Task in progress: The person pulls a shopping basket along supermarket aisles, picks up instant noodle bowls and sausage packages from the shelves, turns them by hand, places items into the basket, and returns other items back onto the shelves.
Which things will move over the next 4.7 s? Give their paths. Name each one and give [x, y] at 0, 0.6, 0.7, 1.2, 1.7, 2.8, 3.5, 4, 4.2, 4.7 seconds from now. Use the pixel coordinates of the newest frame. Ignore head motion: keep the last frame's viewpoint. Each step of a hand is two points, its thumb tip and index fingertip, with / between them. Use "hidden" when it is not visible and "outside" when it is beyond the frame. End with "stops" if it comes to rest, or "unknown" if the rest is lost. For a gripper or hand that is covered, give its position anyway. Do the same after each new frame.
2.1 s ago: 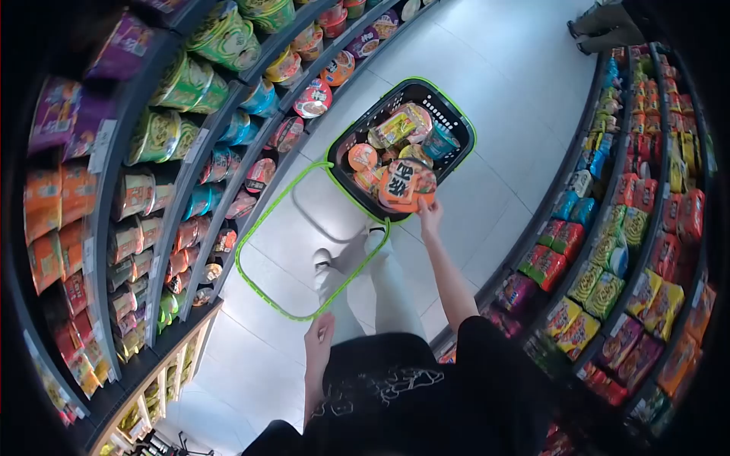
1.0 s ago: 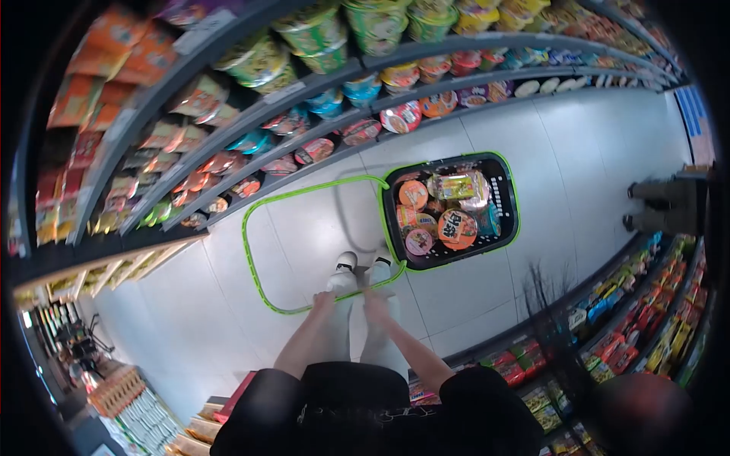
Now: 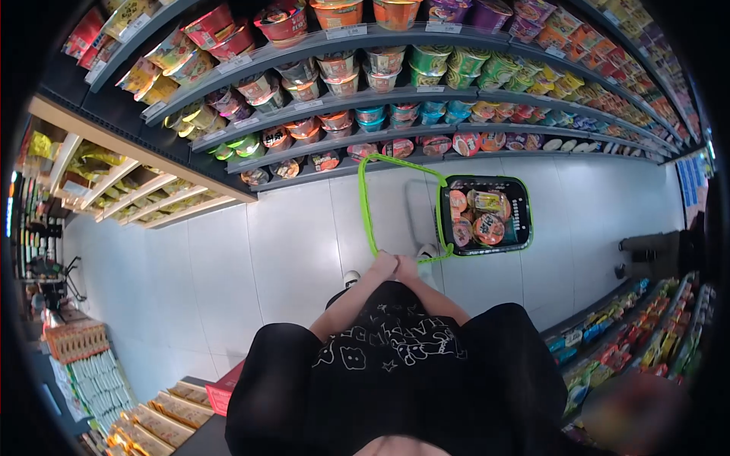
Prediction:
black shopping basket with green handle: [484, 215] [427, 232] [424, 233] [448, 221] [514, 193] [544, 165] [591, 129] stops
green instant noodle bowl: [430, 60] [430, 60] [430, 60] [430, 60] [430, 60] [429, 70] [453, 69] [517, 95] [522, 96] [524, 95]
left hand: [391, 264]/[390, 264] [333, 265]/[339, 258] [333, 268]/[338, 257] [323, 219]/[308, 190] [413, 197]/[409, 202] [418, 54]/[399, 58] [452, 68]/[442, 67] [519, 87]/[501, 67] [535, 97]/[510, 66] [538, 98]/[511, 66]
right hand: [394, 264]/[392, 262] [338, 263]/[341, 263] [336, 264]/[339, 263] [338, 264]/[343, 264] [416, 263]/[414, 256] [555, 207]/[557, 212] [491, 94]/[495, 69] [538, 93]/[521, 90] [543, 92]/[524, 91] [547, 90]/[527, 88]

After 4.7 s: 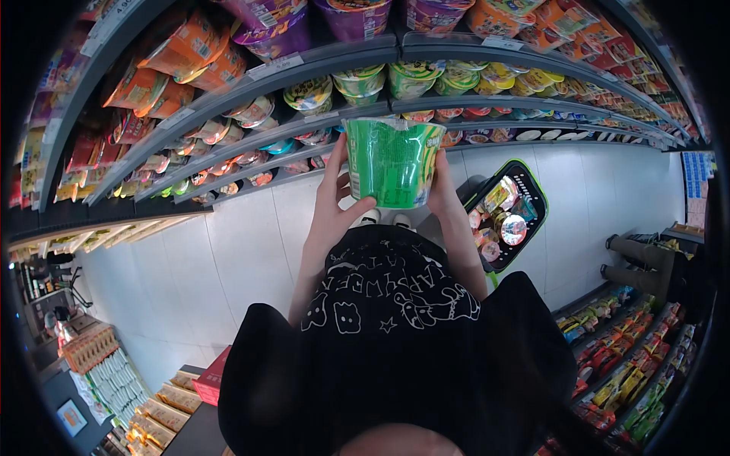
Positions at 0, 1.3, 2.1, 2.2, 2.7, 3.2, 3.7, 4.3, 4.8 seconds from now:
green instant noodle bowl: [392, 162] [388, 154] [393, 160] [399, 160] [432, 176] [440, 182] [439, 182] [434, 175] [383, 173]
left hand: [377, 201]/[340, 138] [394, 193]/[340, 136] [394, 200]/[342, 139] [393, 204]/[340, 139] [408, 214]/[378, 134] [412, 208]/[400, 132] [416, 211]/[402, 131] [409, 209]/[392, 131] [389, 210]/[341, 152]
right hand: [437, 149]/[408, 140] [423, 152]/[413, 132] [423, 160]/[426, 129] [442, 157]/[428, 131] [448, 153]/[397, 147] [455, 157]/[423, 147] [452, 156]/[419, 144] [452, 155]/[406, 148] [416, 179]/[410, 139]

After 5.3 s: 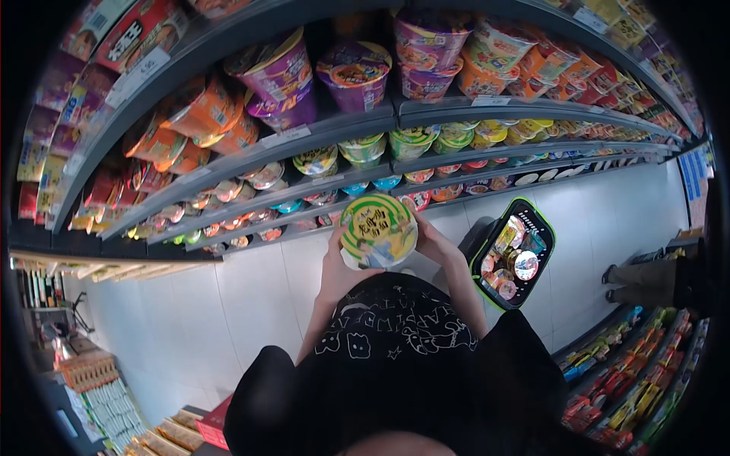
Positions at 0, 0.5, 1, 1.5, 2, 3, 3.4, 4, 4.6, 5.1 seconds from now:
black shopping basket with green handle: [513, 253] [513, 253] [513, 253] [513, 253] [513, 253] [524, 267] [533, 275] [539, 262] [543, 244] [541, 237]
green instant noodle bowl: [378, 231] [441, 269] [513, 287] [535, 265] [529, 267] [529, 267] [529, 267] [529, 267] [520, 267] [501, 252]
left hand: [378, 268]/[347, 228] [425, 286]/[441, 246] [461, 277]/[473, 250] [455, 274]/[455, 253] [455, 286]/[456, 270] [429, 355]/[441, 346] [467, 332]/[458, 334] [483, 292]/[485, 290] [491, 286]/[485, 261] [492, 287]/[486, 266]
right hand: [425, 232]/[404, 206] [454, 278]/[445, 284] [509, 297]/[499, 300] [531, 273]/[524, 278] [477, 315]/[474, 318] [423, 374]/[425, 374] [451, 347]/[455, 346] [520, 284]/[523, 287] [516, 275]/[515, 276] [503, 263]/[505, 260]

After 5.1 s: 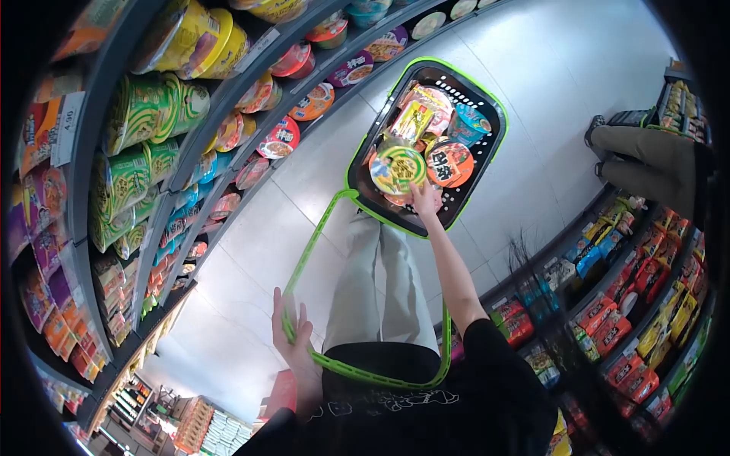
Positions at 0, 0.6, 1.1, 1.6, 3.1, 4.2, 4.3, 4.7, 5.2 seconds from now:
black shopping basket with green handle: [428, 148] [366, 166] [386, 262] [404, 300] [566, 82] hidden [637, 18] [640, 31] [621, 46]
green instant noodle bowl: [398, 170] [393, 161] [638, 30] stops
left hand: [306, 326]/[283, 298] [303, 334]/[276, 310] [361, 369]/[345, 354] [340, 316]/[318, 301] [558, 57]/[527, 34] [527, 24]/outside [548, 29]/[527, 20] [563, 54]/[554, 58] [496, 40]/[486, 39]
right hand: [412, 181]/[416, 173] [395, 181]/[397, 180] [373, 366]/[362, 351] [339, 348]/[345, 347] [566, 88]/[565, 104] [548, 66]/[545, 59] [564, 68]/[561, 60] [572, 67]/[574, 71] [526, 87]/[528, 88]

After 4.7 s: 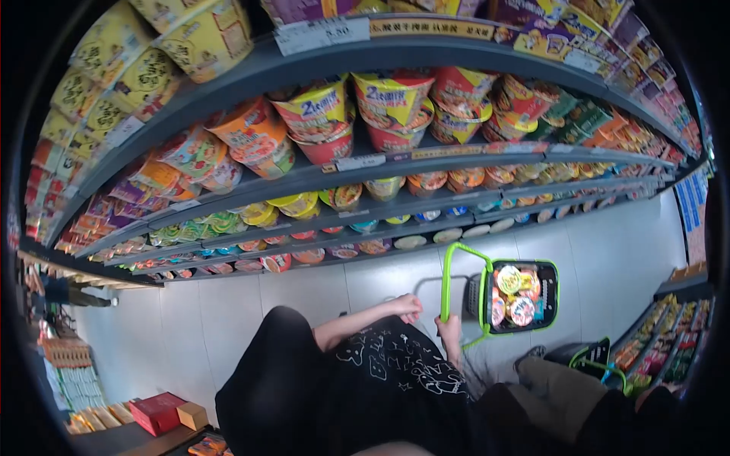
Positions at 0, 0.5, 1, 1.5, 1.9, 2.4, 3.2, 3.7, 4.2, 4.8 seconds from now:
black shopping basket with green handle: [519, 296] [546, 296] [568, 288] [573, 291] [567, 297] stops
purple and yellow instant noodle bowl: hidden outside outside outside outside outside [446, 180] [421, 225] [393, 225] [402, 225]
left hand: [421, 310]/[419, 310] [372, 292]/[373, 288] [378, 297]/[375, 289] [370, 295]/[368, 287] [372, 291]/[370, 284] [382, 282]/[378, 272] [387, 263]/[373, 217] [438, 264]/[386, 219] [413, 279]/[355, 236] [440, 286]/[353, 243]
right hand: [436, 318]/[439, 320] [443, 315]/[446, 316] [459, 290]/[461, 291] [470, 291]/[473, 293] [462, 253]/[461, 248] outside [525, 214]/[470, 172] [474, 236]/[463, 203] [508, 378]/[518, 394] [446, 271]/[482, 202]

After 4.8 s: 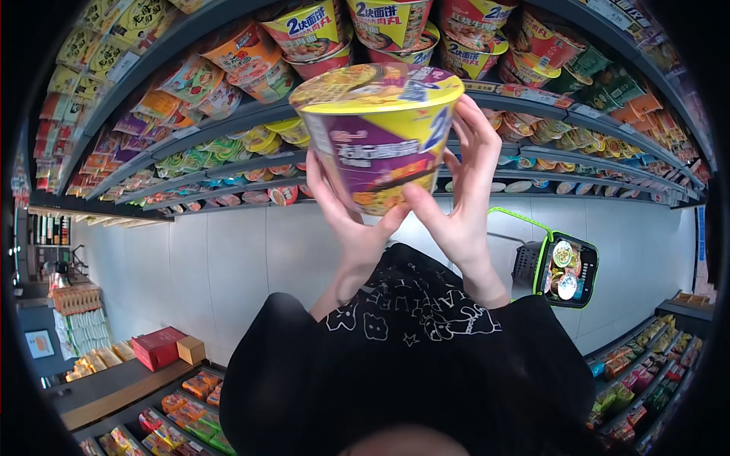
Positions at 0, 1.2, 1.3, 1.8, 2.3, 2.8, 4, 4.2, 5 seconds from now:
purple and yellow instant noodle bowl: [378, 139] [413, 172] [414, 172] [416, 172] [415, 168] [424, 166] stops
left hand: [402, 205]/[314, 150] [416, 232]/[368, 149] stops
right hand: [406, 184]/[459, 107] [479, 196]/[473, 131] [480, 192]/[465, 135] [475, 192]/[471, 135] [479, 187]/[466, 133] unknown

